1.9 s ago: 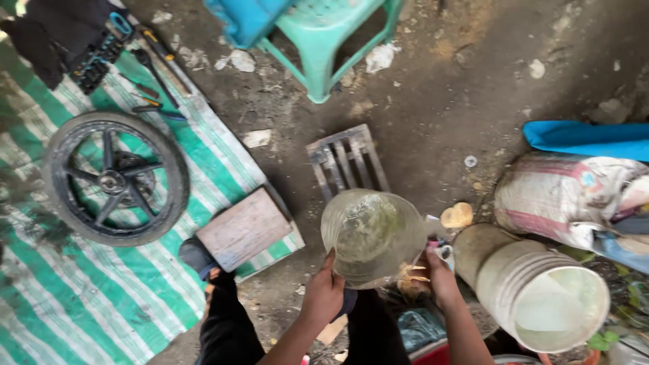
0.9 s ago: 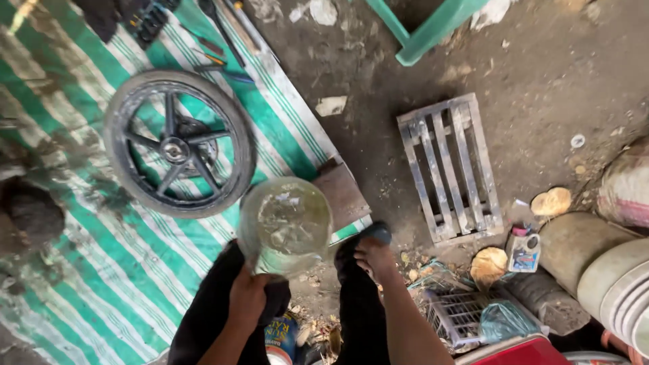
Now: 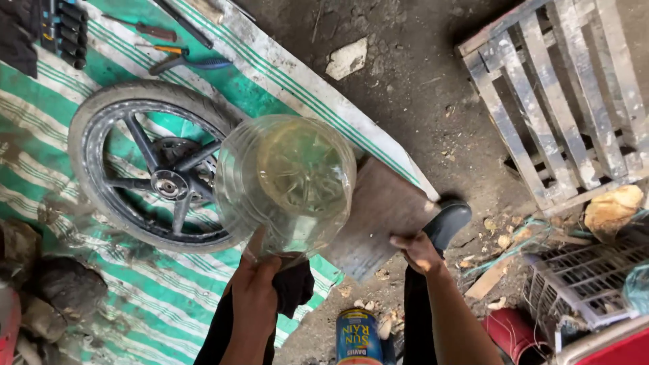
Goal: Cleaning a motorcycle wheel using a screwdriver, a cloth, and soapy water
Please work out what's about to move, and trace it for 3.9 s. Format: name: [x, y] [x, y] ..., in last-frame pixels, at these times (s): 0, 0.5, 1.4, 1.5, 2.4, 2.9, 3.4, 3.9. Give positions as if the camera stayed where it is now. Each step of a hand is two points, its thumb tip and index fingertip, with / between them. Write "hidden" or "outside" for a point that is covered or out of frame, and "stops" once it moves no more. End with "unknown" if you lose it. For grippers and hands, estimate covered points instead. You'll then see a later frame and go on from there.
clear plastic water container: [287, 187] [298, 181] [322, 163] [329, 171] [338, 168] [303, 162] [267, 115] [293, 102]
dark blue cloth: [294, 287] [287, 273] [291, 242] [290, 253] [296, 207] [254, 203] [246, 161] [290, 145]
slatted wooden rack: [563, 101] [563, 101] [563, 101] [563, 101] [514, 99] [509, 100] stops
small flat-topped wooden stool: [377, 218] [319, 304] [302, 301] [302, 301] hidden hidden hidden hidden
left hand: [277, 258]/[264, 226] [274, 245]/[270, 212] [284, 224]/[280, 208] [284, 217]/[288, 206] [303, 200]/[311, 168] [252, 184]/[259, 177] [240, 135]/[239, 135] [276, 125]/[275, 113]
right hand: [388, 241]/[392, 230] [320, 309]/[324, 288] [430, 189]/[428, 186] [503, 163]/[479, 160] [495, 134]/[496, 139] [477, 148]/[453, 144] [529, 224]/[541, 232] [458, 222]/[461, 216]

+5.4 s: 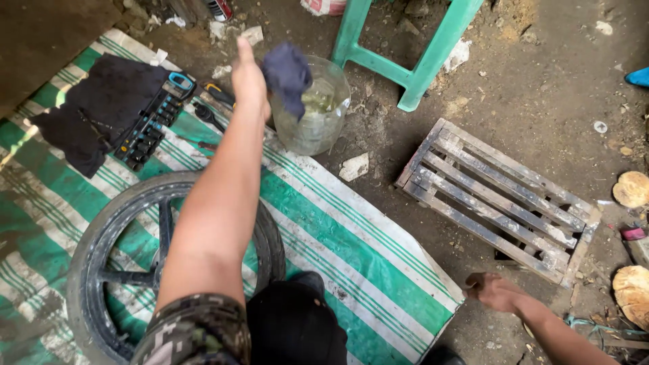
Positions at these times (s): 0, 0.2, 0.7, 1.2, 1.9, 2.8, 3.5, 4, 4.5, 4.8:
dark blue cloth: [287, 76] [318, 127] stops
motorcycle wheel: [174, 274] [174, 274] [192, 276] [195, 277] [201, 280] [193, 236] [488, 183] [500, 186] [515, 187] [515, 187]
left hand: [237, 44]/[245, 58] [192, 84]/[214, 97] [190, 310]/[162, 302] [205, 309]/[188, 308] [211, 305]/[199, 304] [227, 273]/[202, 281] [466, 216]/[453, 202] [485, 213]/[470, 198] [376, 209]/[374, 195] [326, 163]/[343, 157]
right hand: [465, 289]/[464, 291] [474, 289]/[473, 282] [469, 285]/[471, 278] [452, 293]/[451, 285] [384, 278]/[387, 268] [325, 259]/[324, 234] [517, 310]/[522, 298] [545, 295]/[545, 289] [593, 233]/[591, 231] [601, 274]/[614, 272]

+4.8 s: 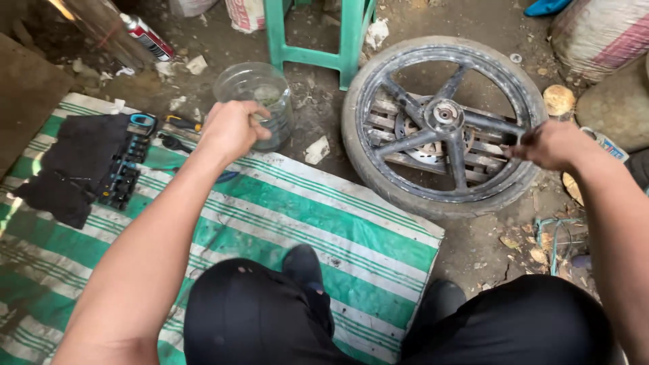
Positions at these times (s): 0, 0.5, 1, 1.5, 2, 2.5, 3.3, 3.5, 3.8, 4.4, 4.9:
clear plastic water container: [257, 101] [257, 101] [257, 101] [257, 101] [257, 101] [261, 107] [305, 165] [308, 157] [308, 145] stops
dark blue cloth: [270, 124] [270, 124] [270, 124] [270, 124] [270, 124] [270, 124] [270, 124] [270, 124] [270, 124] [319, 186] [319, 157]
motorcycle wheel: [444, 124] [444, 124] [448, 121] [450, 125] [450, 128] [456, 127] [457, 133] [457, 125] [454, 120] [453, 134] [457, 126]
left hand: [255, 128]/[270, 122] [270, 240]/[270, 241] [295, 223]/[297, 226] [304, 202]/[310, 204] [294, 220]/[301, 217] [231, 98]/[235, 117] [293, 194]/[283, 195] [300, 188]/[297, 190] [302, 125]/[294, 131] [320, 191]/[327, 181] [315, 139]/[311, 133]
right hand: [502, 155]/[517, 153] [463, 196]/[477, 190] [405, 152]/[406, 154] [411, 168]/[413, 166] [452, 162]/[430, 170] [438, 173]/[446, 174] [446, 179]/[444, 174] [449, 188]/[446, 178] [422, 181]/[419, 169] [443, 172]/[442, 161] [405, 174]/[402, 169]

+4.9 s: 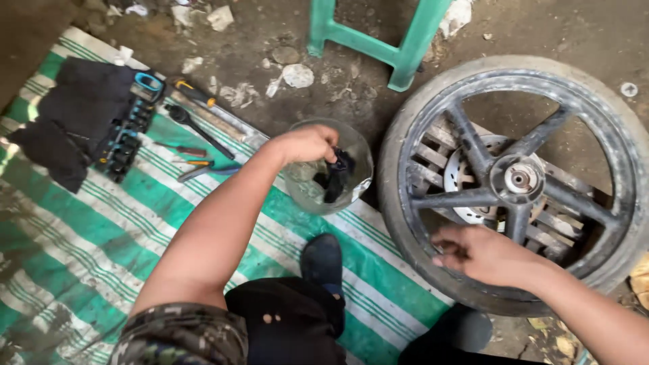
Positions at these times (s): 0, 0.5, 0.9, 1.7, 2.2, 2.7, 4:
dark blue cloth: [336, 173] [329, 154] [322, 165] [333, 171] [332, 145] [324, 182] [330, 168]
left hand: [334, 162]/[331, 154] [325, 151]/[330, 130] [315, 137]/[328, 132] [329, 131]/[331, 144] [329, 128]/[334, 138] [311, 140]/[308, 151] [329, 173]/[330, 161]
right hand: [434, 260]/[431, 244] [332, 148]/[340, 142] [326, 156]/[332, 152] [320, 160]/[321, 153] [314, 127]/[321, 138] [320, 195]/[319, 175] [322, 143]/[326, 142]

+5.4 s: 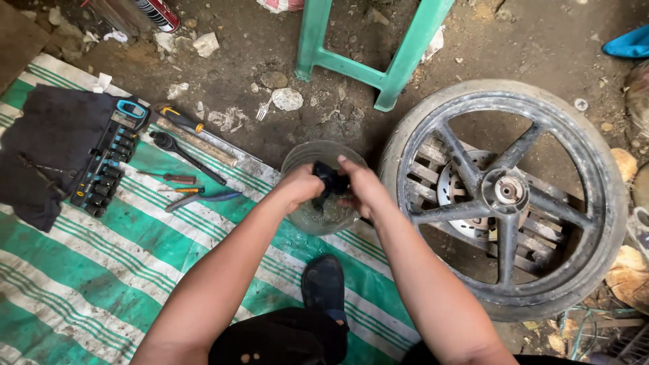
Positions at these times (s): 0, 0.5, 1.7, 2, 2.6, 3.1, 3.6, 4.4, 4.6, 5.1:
dark blue cloth: [330, 182] [317, 190] [321, 180] [427, 149] [491, 99] [447, 101] [418, 113] [404, 122] [462, 85] [499, 84]
left hand: [328, 188]/[325, 177] [327, 160]/[323, 170] [315, 144]/[318, 163] [330, 159]/[324, 159] [379, 153]/[373, 134] [382, 152]/[374, 127] [386, 151]/[375, 119] [385, 151]/[377, 124] stops
right hand: [338, 152]/[338, 166] [318, 179]/[321, 183] [324, 190]/[330, 178] [430, 157]/[435, 134] [492, 95]/[515, 90] [449, 110]/[451, 98] [432, 119]/[427, 108] [418, 128]/[412, 121] [455, 107]/[454, 99] [497, 90]/[493, 84]

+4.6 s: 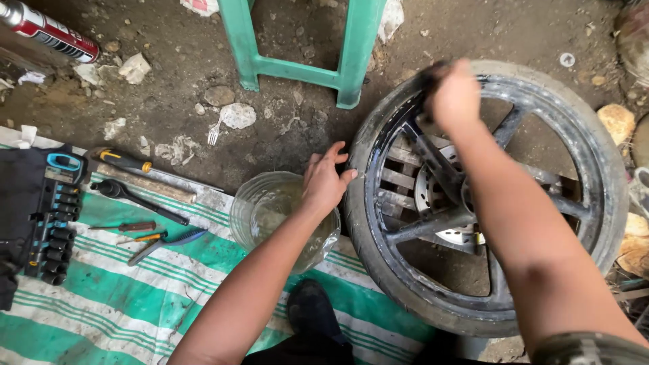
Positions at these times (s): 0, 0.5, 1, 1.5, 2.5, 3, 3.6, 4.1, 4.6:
dark blue cloth: [434, 79] [476, 72] [404, 93] [358, 199] [362, 205] [363, 213] [361, 190] [402, 289] [377, 251]
left hand: [355, 175]/[344, 146] [353, 174]/[345, 145] [355, 178]/[344, 145] [338, 188]/[345, 143] [344, 161]/[339, 138] [354, 157]/[341, 146] [349, 155]/[341, 147] [359, 186]/[342, 149] [357, 162]/[342, 151]
right hand: [429, 106]/[427, 96] [475, 78]/[470, 72] [404, 117]/[401, 110] [372, 198]/[359, 194] [370, 212]/[368, 214] [372, 222]/[361, 221] [364, 180]/[366, 169] [406, 299]/[399, 290] [375, 250]/[379, 249]

